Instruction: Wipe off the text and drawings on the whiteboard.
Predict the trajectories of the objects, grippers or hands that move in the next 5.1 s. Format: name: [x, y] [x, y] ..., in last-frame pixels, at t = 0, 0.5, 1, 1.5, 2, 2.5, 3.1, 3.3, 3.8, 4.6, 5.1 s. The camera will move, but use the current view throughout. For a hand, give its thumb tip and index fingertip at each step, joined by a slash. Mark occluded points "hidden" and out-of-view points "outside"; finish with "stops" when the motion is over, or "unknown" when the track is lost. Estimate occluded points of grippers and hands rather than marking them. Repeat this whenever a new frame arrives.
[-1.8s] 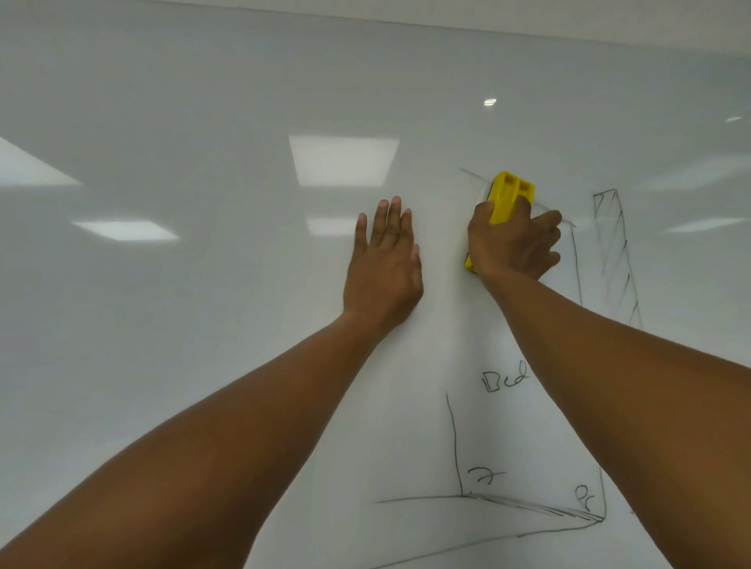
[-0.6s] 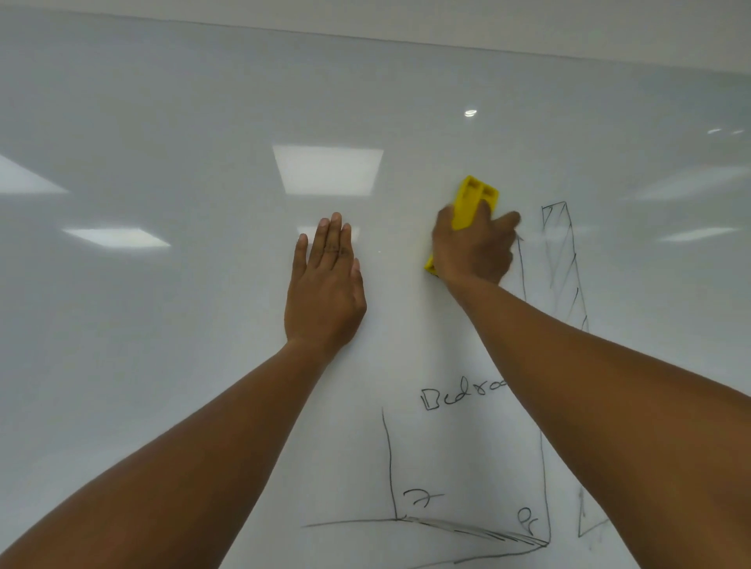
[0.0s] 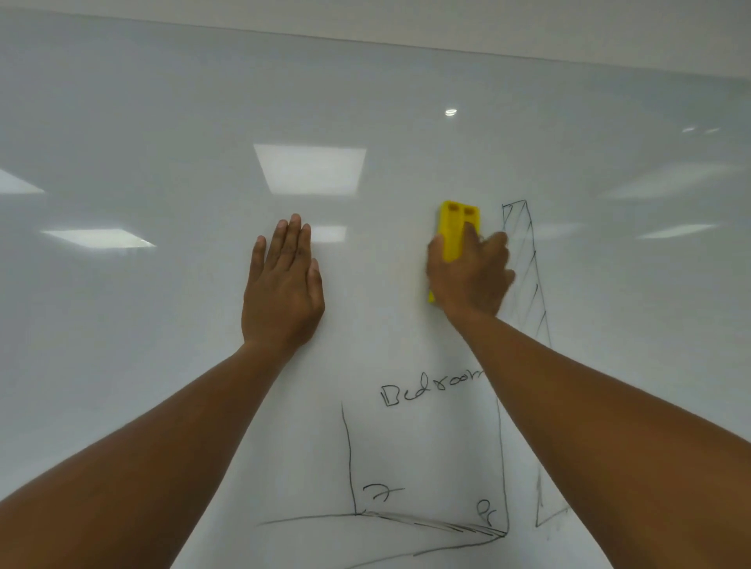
yellow whiteboard eraser: [454, 251] [448, 260] [451, 282] [422, 314] [493, 288] [485, 255] [473, 355] [404, 378] [473, 364] [381, 460] [369, 473]
right hand: [440, 238]/[467, 232] [433, 247]/[460, 238] [433, 276]/[458, 257] [403, 320]/[419, 286] [485, 276]/[512, 272] [472, 242]/[499, 233] [454, 351]/[478, 329] [388, 387]/[405, 350] [456, 356]/[484, 338] [382, 482]/[361, 441] [369, 497]/[347, 456]

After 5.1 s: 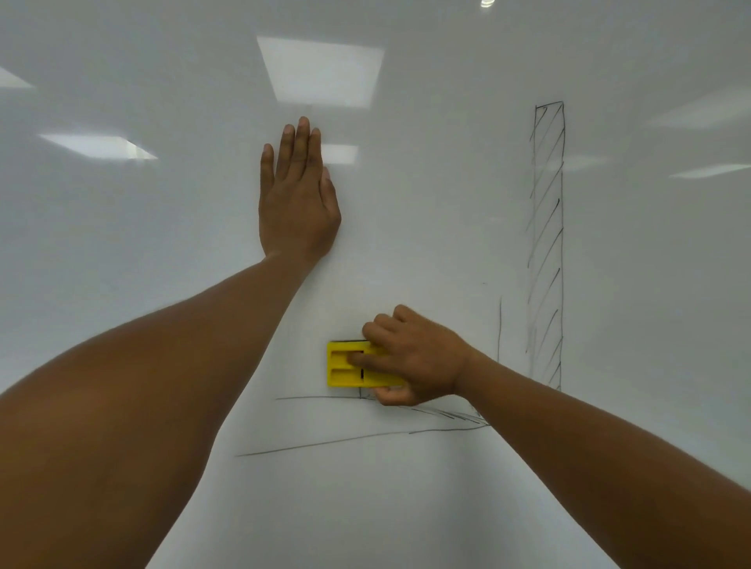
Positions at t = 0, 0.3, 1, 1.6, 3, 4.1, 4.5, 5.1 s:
yellow whiteboard eraser: [374, 364] [390, 280] [413, 303] [517, 285] [332, 369] [280, 432] [276, 474] [276, 479]
left hand: [317, 170]/[306, 128] [317, 171]/[307, 129] [318, 174]/[306, 130] [318, 174]/[306, 132] [316, 183]/[305, 139] [286, 259]/[284, 217] [277, 275]/[275, 235] [277, 279]/[273, 237]
right hand: [373, 383]/[354, 349] [380, 295]/[385, 254] [407, 318]/[403, 279] [498, 289]/[521, 263] [324, 381]/[322, 344] [275, 448]/[262, 412] [276, 497]/[260, 465] [278, 501]/[262, 469]

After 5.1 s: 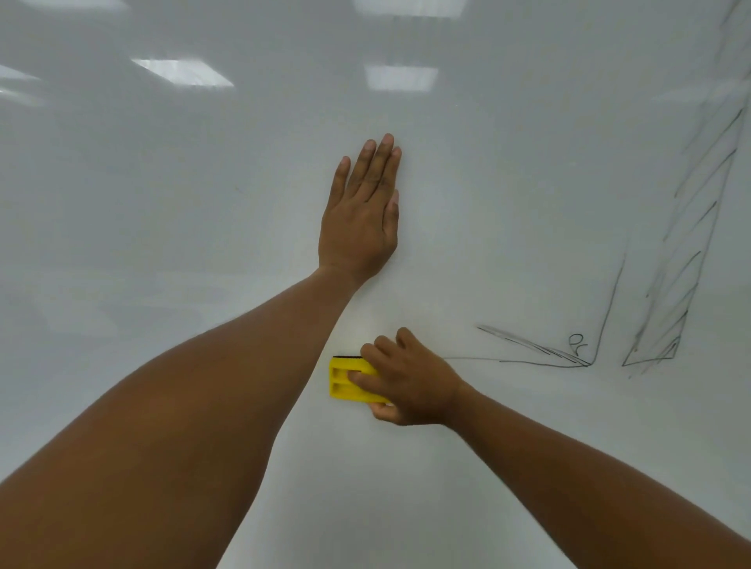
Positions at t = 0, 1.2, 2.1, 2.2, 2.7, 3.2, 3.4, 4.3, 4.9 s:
yellow whiteboard eraser: [372, 381] [510, 316] [548, 377] [551, 378] [572, 338] [537, 351] [560, 389] [628, 326] [651, 248]
left hand: [388, 191]/[387, 146] [449, 204]/[443, 161] [533, 217]/[529, 175] [543, 218]/[539, 174] [537, 225]/[539, 182] [534, 225]/[539, 182] [534, 226]/[538, 182] [536, 229]/[531, 186] [539, 230]/[532, 188]
right hand: [374, 399]/[360, 371] [502, 332]/[500, 291] [548, 393]/[531, 363] [551, 395]/[534, 366] [565, 352]/[562, 310] [532, 370]/[523, 334] [562, 407]/[542, 378] [609, 334]/[634, 300] [629, 248]/[660, 226]

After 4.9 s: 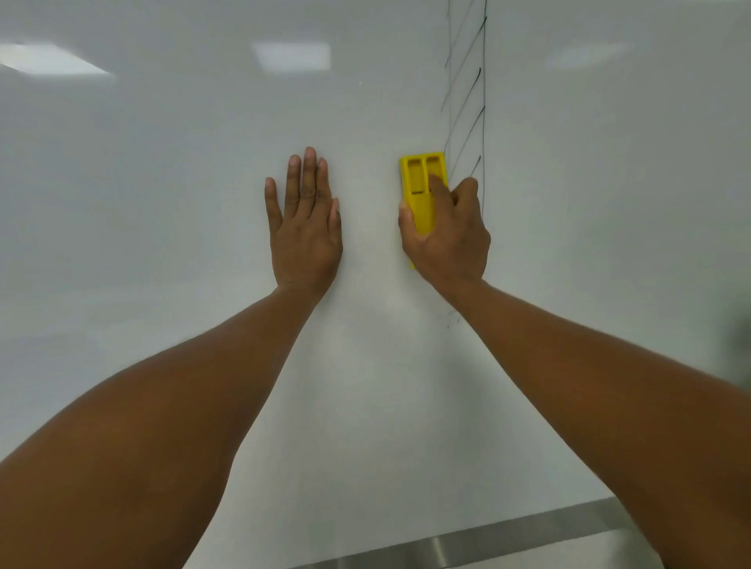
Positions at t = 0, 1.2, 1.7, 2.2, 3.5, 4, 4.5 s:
yellow whiteboard eraser: [427, 205] [429, 311] [462, 285] [502, 250] [434, 238] [518, 178] [490, 171]
left hand: [326, 201]/[312, 159] [377, 158]/[358, 111] [378, 159]/[357, 115] [377, 161]/[356, 115] [377, 164]/[358, 117] stops
right hand: [406, 208]/[433, 184] [420, 319]/[432, 285] [448, 293]/[470, 262] [484, 253]/[511, 229] [423, 249]/[433, 212] [499, 172]/[528, 155] [476, 176]/[499, 146]

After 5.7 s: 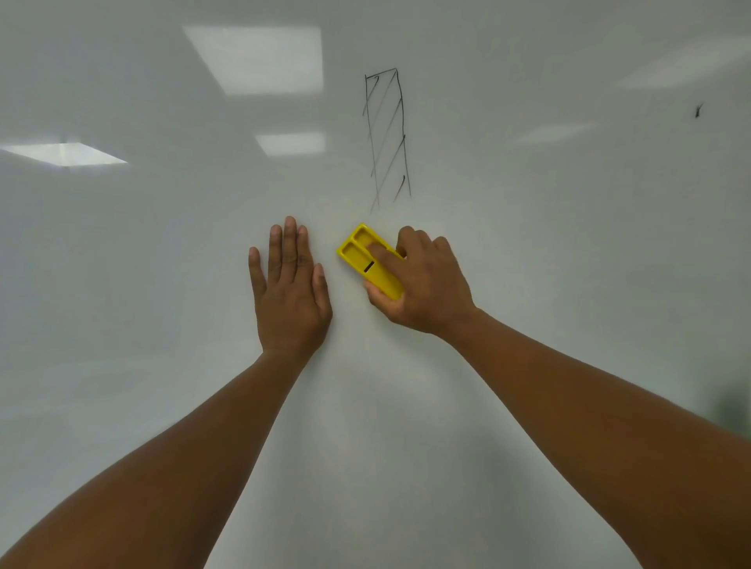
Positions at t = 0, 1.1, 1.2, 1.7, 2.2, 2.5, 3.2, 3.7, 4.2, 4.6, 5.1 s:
yellow whiteboard eraser: [380, 269] [433, 211] [398, 225] [439, 200] [409, 209] [447, 193] [435, 168] [416, 157] [358, 164] [417, 131] [413, 129]
left hand: [311, 267]/[293, 227] [311, 270]/[292, 230] [311, 270]/[293, 230] [311, 271]/[293, 231] [310, 272]/[293, 232] [311, 273]/[293, 232] [310, 273]/[294, 234] [311, 273]/[294, 235] [310, 274]/[294, 234] [314, 269]/[293, 229] [300, 194]/[283, 152]
right hand: [370, 279]/[377, 243] [415, 203]/[442, 187] [383, 233]/[401, 198] [425, 188]/[453, 180] [392, 212]/[415, 185] [432, 179]/[463, 170] [421, 153]/[452, 145] [397, 150]/[427, 130] [343, 176]/[358, 138] [396, 118]/[424, 105] [393, 119]/[421, 97]

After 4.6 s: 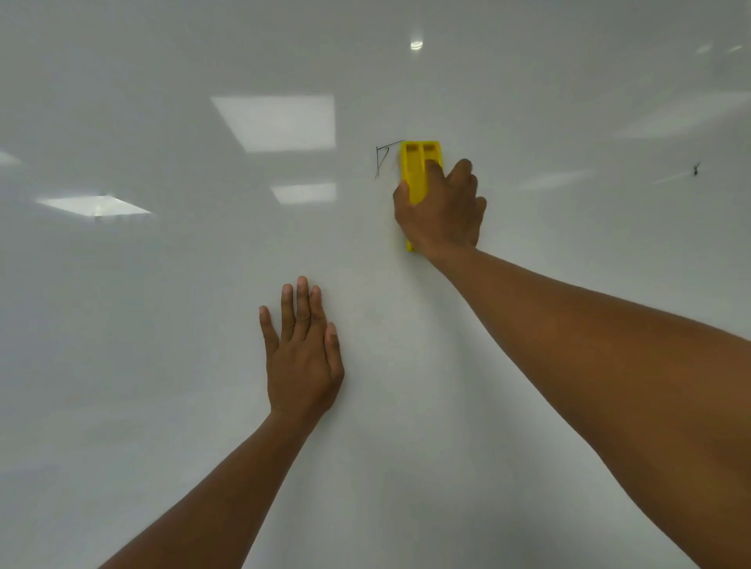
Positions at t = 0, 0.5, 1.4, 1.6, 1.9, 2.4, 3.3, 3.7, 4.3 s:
yellow whiteboard eraser: [425, 195] [422, 193] [443, 175] [429, 175] [372, 217] [472, 237] [360, 227] [284, 222] [110, 294]
left hand: [326, 326]/[307, 287] [314, 255]/[299, 216] [313, 259]/[301, 218] [312, 259]/[300, 219] [312, 260]/[301, 220] [311, 262]/[299, 221] [305, 270]/[299, 230] [147, 291]/[130, 254] [62, 317]/[54, 275]
right hand: [405, 184]/[431, 171] [402, 185]/[428, 164] [428, 161]/[456, 151] [414, 159]/[443, 153] [362, 231]/[372, 195] [455, 227]/[483, 213] [345, 230]/[370, 210] [265, 223]/[295, 205] [94, 304]/[117, 266]

